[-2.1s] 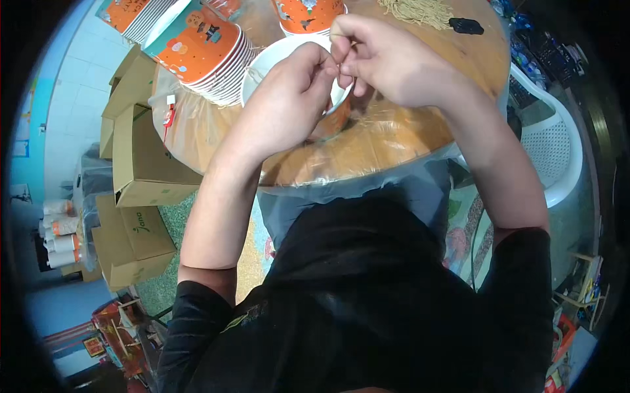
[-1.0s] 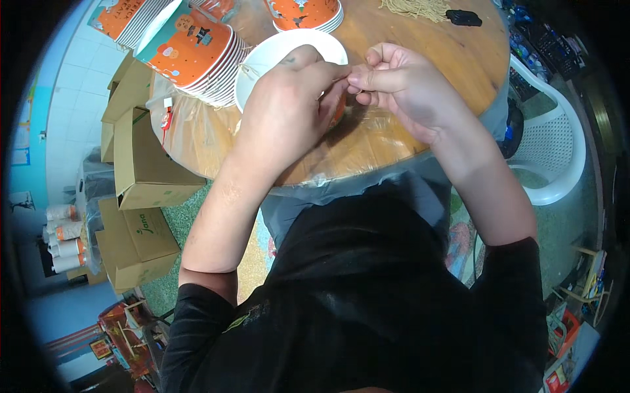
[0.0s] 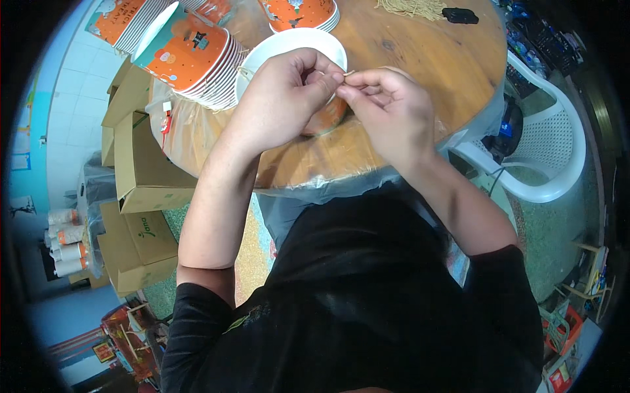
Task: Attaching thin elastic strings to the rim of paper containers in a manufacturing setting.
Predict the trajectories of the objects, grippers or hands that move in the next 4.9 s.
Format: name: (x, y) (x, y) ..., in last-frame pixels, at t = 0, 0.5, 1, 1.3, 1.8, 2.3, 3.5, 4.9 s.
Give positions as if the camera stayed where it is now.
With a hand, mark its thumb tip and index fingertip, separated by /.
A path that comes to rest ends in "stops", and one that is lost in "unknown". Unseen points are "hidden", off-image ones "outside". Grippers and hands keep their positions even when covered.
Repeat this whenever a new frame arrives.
orange paper bucket: (292, 75) (289, 75) (296, 74) (302, 74) (301, 77) (303, 80) (297, 80) (301, 84)
thin beige string: (346, 75) (346, 75) (351, 94) (344, 78) (344, 68) (343, 67) (351, 92) (363, 98)
left hand: (336, 77)/(335, 80) (335, 76)/(334, 81) (331, 77)/(318, 79) (325, 67)/(323, 61) (346, 64)/(352, 50) (343, 57)/(341, 46) (344, 95)/(350, 85) (356, 97)/(358, 88)
right hand: (344, 92)/(347, 80) (346, 86)/(348, 76) (364, 103)/(361, 107) (351, 81)/(346, 71) (344, 70)/(339, 68) (345, 68)/(340, 68) (364, 81)/(354, 85) (366, 100)/(371, 95)

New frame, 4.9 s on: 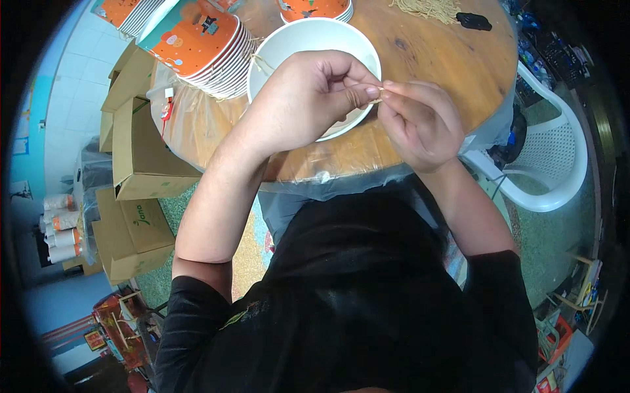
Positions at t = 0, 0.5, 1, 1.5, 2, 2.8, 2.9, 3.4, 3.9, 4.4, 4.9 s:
orange paper bucket: (314, 77) (309, 79) (314, 82) (326, 57) (160, 3) (185, 31) stops
orange paper bucket: (314, 6) (314, 6) (314, 6) (314, 6) (314, 6) outside outside outside outside outside outside
short stack of orange paper buckets: (318, 15) (318, 15) (318, 15) (318, 15) (318, 15) (318, 15) (318, 15) (296, 11) (298, 17) (303, 26) (303, 13)
thin beige string: (378, 95) (369, 101) (375, 107) (229, 66) (152, 54) hidden hidden hidden hidden hidden hidden
left hand: (370, 94)/(373, 85) (359, 84)/(360, 88) (367, 126)/(359, 67) (234, 63)/(225, 28) (144, 66)/(144, 57) (265, 109)/(248, 97) (284, 111)/(270, 98) (292, 114)/(282, 96) (315, 61)/(297, 29) (309, 54)/(293, 25) (316, 49)/(297, 30)
right hand: (380, 98)/(387, 93) (384, 109)/(393, 106) (391, 116)/(398, 100) (342, 154)/(401, 31) unknown

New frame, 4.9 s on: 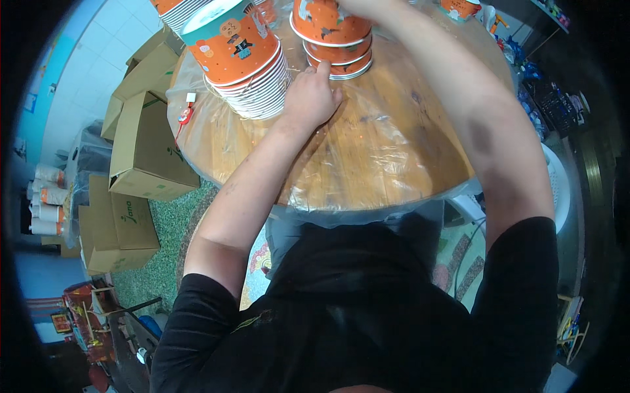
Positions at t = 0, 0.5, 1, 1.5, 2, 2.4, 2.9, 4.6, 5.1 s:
orange paper bucket: (332, 17) (397, 59) (326, 103) (333, 112) stops
thin beige string: hidden hidden hidden hidden (411, 112) (368, 179) (368, 189) (370, 144) (369, 145)
left hand: (339, 89)/(325, 68) (312, 75)/(319, 64) (322, 163)/(336, 151) (325, 163)/(335, 145) (341, 176)/(332, 144) (364, 194)/(369, 163) (354, 187)/(347, 183) (360, 129)/(361, 128) (361, 132)/(358, 133)
right hand: outside (476, 78)/(428, 53) (443, 82)/(441, 76) (448, 63)/(448, 64) (414, 119)/(417, 117) (373, 181)/(372, 183) (353, 199)/(354, 195) (371, 142)/(371, 142) (370, 139)/(370, 140)

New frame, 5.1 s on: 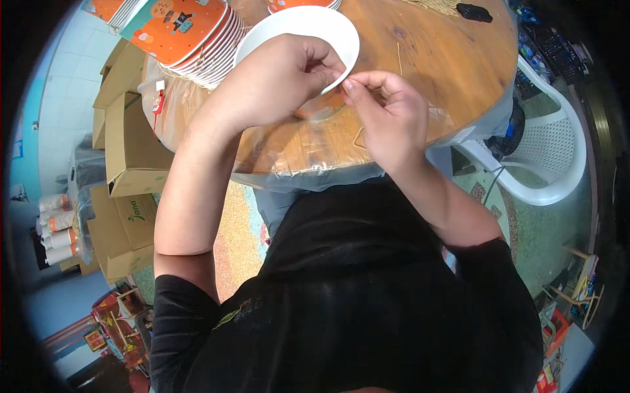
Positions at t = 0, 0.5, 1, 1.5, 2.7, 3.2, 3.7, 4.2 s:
orange paper bucket: (299, 59) (305, 55) (299, 55) (296, 56) (308, 56) (310, 55) (313, 54) (315, 55)
thin beige string: (348, 88) (344, 87) (347, 74) (357, 91) (349, 61) (343, 56) (353, 61) (351, 61)
left hand: (334, 75)/(332, 78) (310, 46)/(294, 42) (341, 76)/(337, 76) (332, 65)/(329, 62) (342, 75)/(339, 64) (340, 70)/(337, 63) stops
right hand: (347, 82)/(349, 84) (342, 84)/(343, 84) (344, 86)/(344, 84) (373, 102)/(375, 98) (361, 53)/(368, 43) (359, 59)/(362, 36) (358, 88)/(362, 74) (355, 79)/(356, 74)

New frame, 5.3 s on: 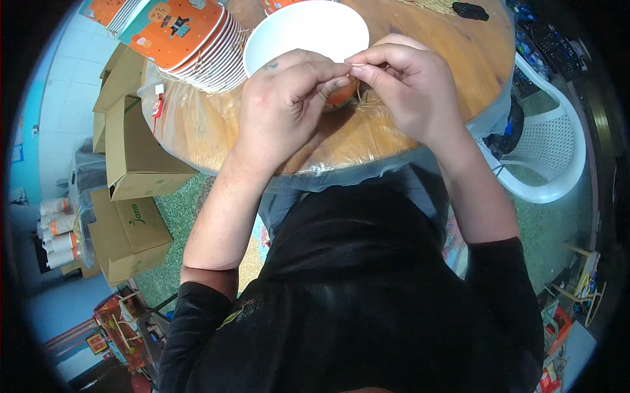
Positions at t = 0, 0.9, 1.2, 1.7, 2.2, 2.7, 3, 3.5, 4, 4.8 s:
thin beige string: (354, 67) (349, 63) (353, 72) (357, 63) (354, 53) (354, 60) (356, 57) (352, 58) (349, 65) (356, 59)
left hand: (340, 81)/(343, 73) (348, 75)/(335, 63) (347, 61)/(335, 51) (348, 56)/(345, 46) (336, 43)/(341, 34) (341, 58)/(348, 45) (344, 60)/(348, 61) (342, 60)/(348, 58) (345, 54)/(347, 43) (337, 45)/(338, 39)
right hand: (360, 68)/(354, 62) (356, 62)/(349, 57) (378, 69)/(375, 53) (347, 89)/(348, 82) (353, 69)/(354, 69) (357, 67)/(351, 64) (355, 67)/(355, 58) (354, 62)/(350, 50) (359, 62)/(349, 62) (357, 63)/(376, 58)

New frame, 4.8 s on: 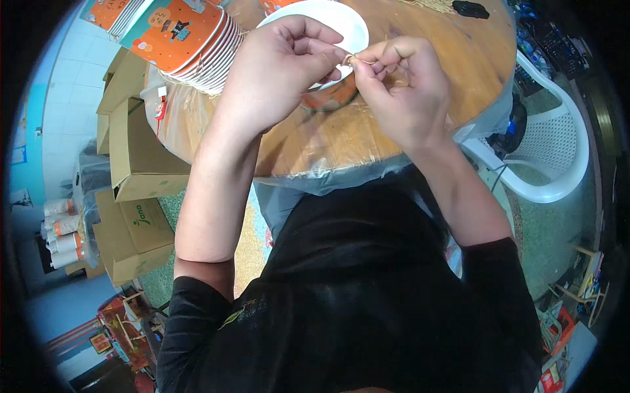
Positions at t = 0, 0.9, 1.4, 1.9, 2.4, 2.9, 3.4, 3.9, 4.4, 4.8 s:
orange paper bucket: (313, 52) (313, 51) (313, 49) (305, 50) (320, 77) (299, 73) (295, 66) stops
thin beige string: (354, 60) (362, 92) (374, 92) (363, 104) (375, 61) (396, 37) (362, 57) (346, 62) (341, 60) (333, 58)
left hand: (335, 46)/(335, 40) (343, 56)/(345, 43) (349, 83)/(353, 70) (327, 99)/(318, 97) (265, 106)/(252, 98) (316, 129)/(312, 116) (346, 106)/(335, 78) (314, 107)/(308, 93) (305, 107)/(291, 98) (304, 105)/(292, 91)
right hand: (355, 64)/(374, 58) (383, 113)/(397, 106) (386, 104)/(405, 95) (396, 109)/(390, 101) (453, 46)/(452, 42) (458, 43)/(433, 39) (375, 68)/(359, 75) (354, 68)/(338, 66) (344, 70)/(337, 66) (342, 62)/(336, 57)

